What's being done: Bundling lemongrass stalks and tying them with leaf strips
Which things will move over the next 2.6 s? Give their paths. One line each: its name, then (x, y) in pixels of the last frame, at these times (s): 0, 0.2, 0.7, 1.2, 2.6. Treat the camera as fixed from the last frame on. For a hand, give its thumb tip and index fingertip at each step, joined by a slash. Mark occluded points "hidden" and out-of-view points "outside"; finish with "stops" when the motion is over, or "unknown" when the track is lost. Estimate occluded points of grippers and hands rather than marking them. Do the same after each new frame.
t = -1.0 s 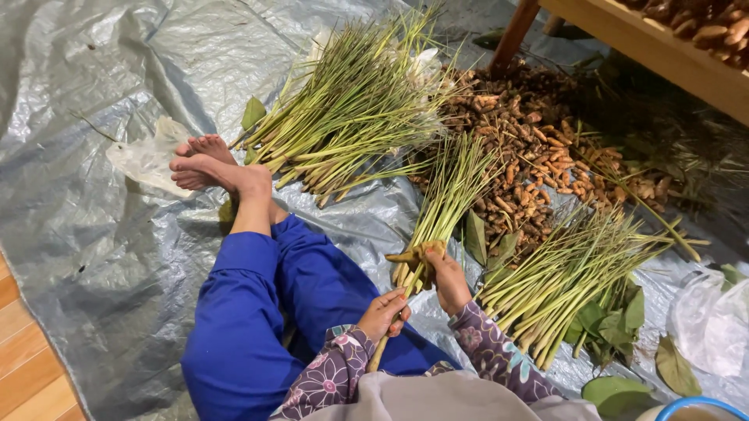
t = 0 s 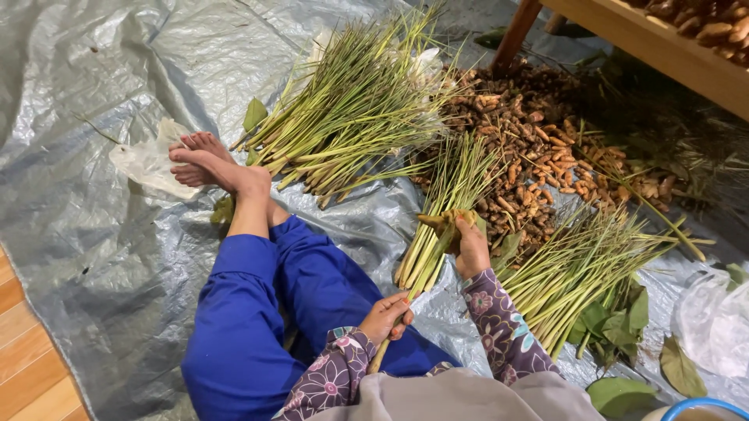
small bunch of folded yellow-green leaves: (453, 226) (460, 231) (406, 278) (421, 254) (453, 216)
right hand: (459, 217)/(456, 217) (459, 222)/(455, 222) (407, 279)/(406, 278) (424, 253)/(423, 249) (458, 210)/(451, 205)

